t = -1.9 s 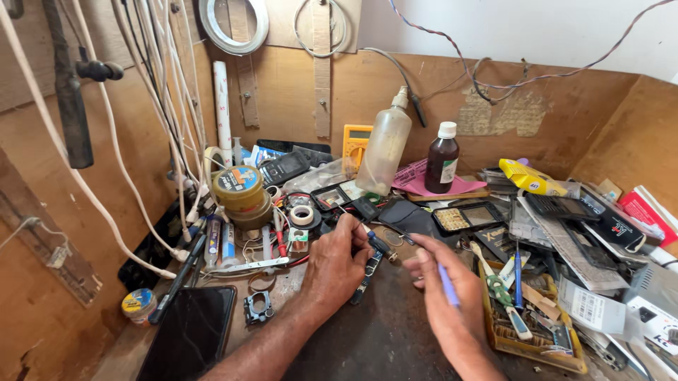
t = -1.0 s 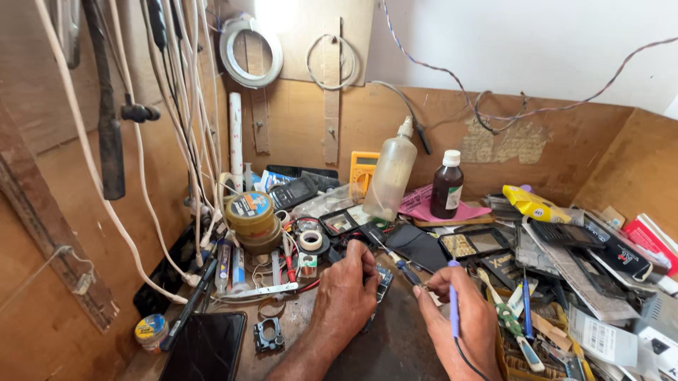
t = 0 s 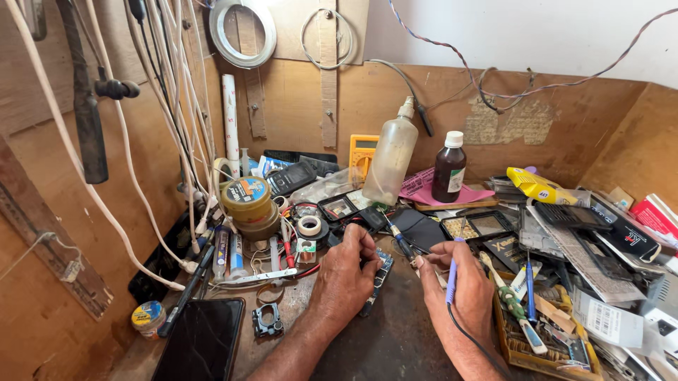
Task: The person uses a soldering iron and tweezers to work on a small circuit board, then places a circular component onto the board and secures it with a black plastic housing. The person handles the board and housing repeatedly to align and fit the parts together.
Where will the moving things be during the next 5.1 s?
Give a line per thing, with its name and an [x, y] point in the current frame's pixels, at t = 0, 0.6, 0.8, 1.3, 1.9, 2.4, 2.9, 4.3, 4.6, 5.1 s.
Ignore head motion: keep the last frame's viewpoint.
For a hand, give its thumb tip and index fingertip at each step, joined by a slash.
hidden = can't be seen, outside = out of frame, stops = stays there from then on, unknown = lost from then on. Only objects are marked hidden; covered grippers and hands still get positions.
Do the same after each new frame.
purple soldering iron: [452, 275] [457, 275] [468, 278] [465, 288] [456, 292] [451, 293] [452, 292] [452, 293] [454, 294] [460, 290]
right hand: [420, 260]/[436, 252] [432, 250]/[441, 250] [462, 249]/[444, 237] [431, 276]/[435, 269] [422, 287]/[424, 279] [419, 288]/[420, 279] [420, 288]/[421, 278] [419, 289]/[420, 280] [421, 287]/[423, 277] [428, 281]/[429, 272]

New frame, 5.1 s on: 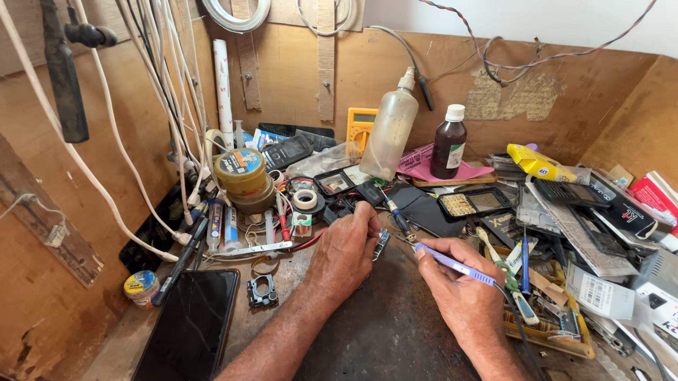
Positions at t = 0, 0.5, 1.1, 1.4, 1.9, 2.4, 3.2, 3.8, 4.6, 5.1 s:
blue circuit board: [379, 248] [381, 249] [380, 248] [379, 249] [380, 249] [379, 250] [376, 251] [364, 259] stops
left hand: [375, 237]/[369, 225] [377, 240]/[372, 227] [374, 238]/[371, 226] [374, 238]/[371, 226] [374, 238]/[369, 225] [373, 239]/[369, 226] [377, 245]/[373, 226] [371, 251]/[355, 240] [364, 249]/[360, 237] [364, 251]/[360, 239]

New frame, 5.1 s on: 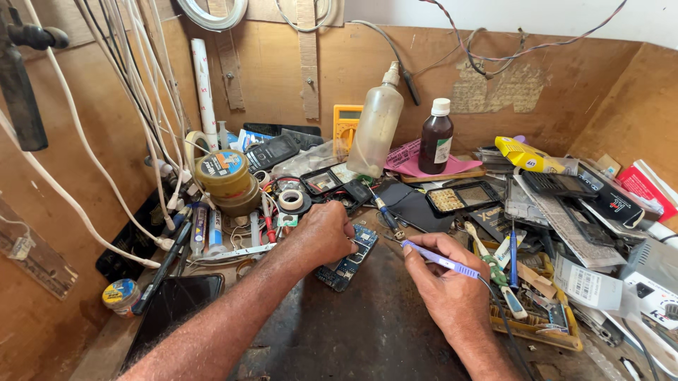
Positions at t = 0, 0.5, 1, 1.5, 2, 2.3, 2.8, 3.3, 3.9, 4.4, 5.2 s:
purple soldering iron: [438, 259] [437, 259] [438, 258] [438, 256] [435, 256] [433, 255] [432, 254] [441, 255] outside outside outside
blue circuit board: [349, 258] [351, 258] [349, 258] [349, 259] [351, 259] [352, 260] [347, 254] [357, 230] [360, 237] [353, 240] [338, 235]
left hand: [352, 250]/[348, 238] [342, 231]/[361, 222] [360, 230]/[356, 221] [360, 231]/[357, 222] [358, 231]/[352, 215] [355, 227]/[349, 211] [341, 223]/[338, 208] [350, 226]/[347, 208] [380, 243]/[358, 210] [368, 245]/[348, 213] [345, 236]/[322, 215]
right hand: [408, 251]/[411, 244] [407, 249]/[410, 242] [408, 250]/[410, 243] [407, 248]/[408, 243] [402, 248]/[404, 246] [402, 247]/[403, 246] [401, 248]/[401, 247] [405, 246]/[410, 244] outside outside outside

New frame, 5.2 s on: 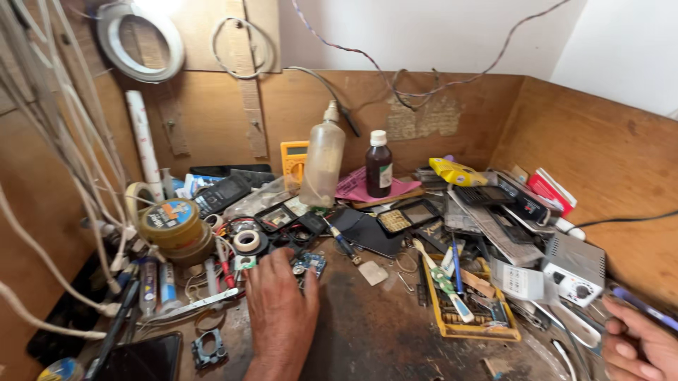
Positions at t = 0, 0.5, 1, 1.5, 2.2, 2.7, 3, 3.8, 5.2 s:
purple soldering iron: [644, 307] hidden hidden hidden [619, 300] [619, 300] hidden hidden hidden
square metal shield cover: [372, 272] [372, 272] [372, 272] [372, 272] [372, 272] [371, 264] [367, 280] [361, 286] [296, 253]
small round speaker: [299, 270] [307, 268] [319, 265] [305, 249] [300, 254] [301, 253] [304, 253] [316, 231] hidden
left hand: [312, 270]/[288, 253] [322, 285]/[291, 253] [320, 285]/[307, 256] [316, 257]/[315, 248] [299, 252]/[310, 251] [300, 255]/[309, 247] [313, 268]/[309, 246] [313, 273]/[310, 245] [310, 274]/[309, 246]
right hand: [603, 296]/[600, 325] [420, 272]/[421, 297] [357, 274]/[359, 288] [357, 279]/[359, 289] [482, 263]/[482, 259] [365, 271]/[385, 259] [360, 264]/[374, 263] [317, 233]/[328, 231] [316, 266]/[309, 253]

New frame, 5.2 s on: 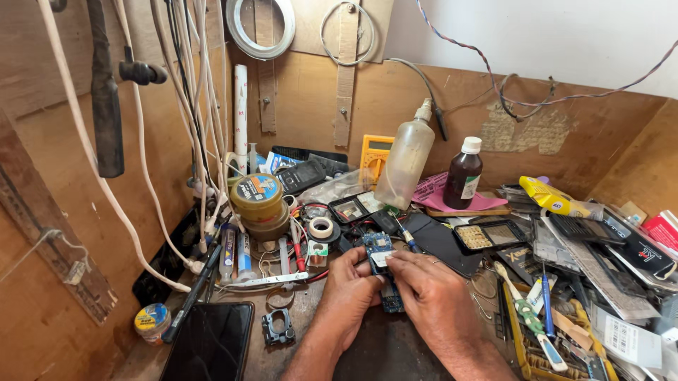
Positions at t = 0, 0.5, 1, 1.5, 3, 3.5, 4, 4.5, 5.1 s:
blue circuit board: [383, 272] [385, 274] [388, 272] [393, 276] [399, 282] [403, 282] [404, 288] [401, 286] [397, 284]
square metal shield cover: [381, 258] [383, 263] [385, 263] [392, 266] [399, 271] [404, 273] [405, 279] [404, 276] [400, 276]
left hand: [385, 283]/[386, 251] [384, 281]/[385, 251] [379, 264]/[384, 249] [387, 265]/[386, 252] [395, 273]/[396, 255] [399, 273]/[401, 255] [397, 263]/[402, 264] [397, 264]/[398, 265] [396, 269]/[398, 262]
right hand: [397, 276]/[392, 261] [401, 288]/[387, 265] [411, 274]/[407, 261] [415, 271]/[416, 261] [409, 271]/[405, 268] [413, 268]/[409, 269] [412, 270]/[411, 272] [406, 284]/[408, 276] [418, 286]/[418, 267]

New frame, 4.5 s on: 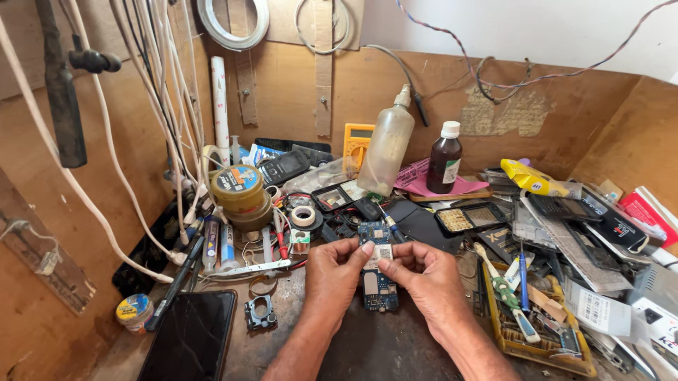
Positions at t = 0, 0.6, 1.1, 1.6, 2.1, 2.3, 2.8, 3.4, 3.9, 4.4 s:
small round speaker: hidden hidden [401, 244] [388, 238] [375, 231] [373, 231] hidden hidden hidden [379, 240]
right hand: [381, 264]/[383, 256] [394, 266]/[394, 248] [404, 245]/[405, 239] [387, 245]/[386, 231] [380, 232]/[377, 222] [382, 234]/[377, 224] [380, 242]/[383, 227] [385, 247]/[381, 226] [380, 246]/[380, 230] [381, 245]/[385, 233]

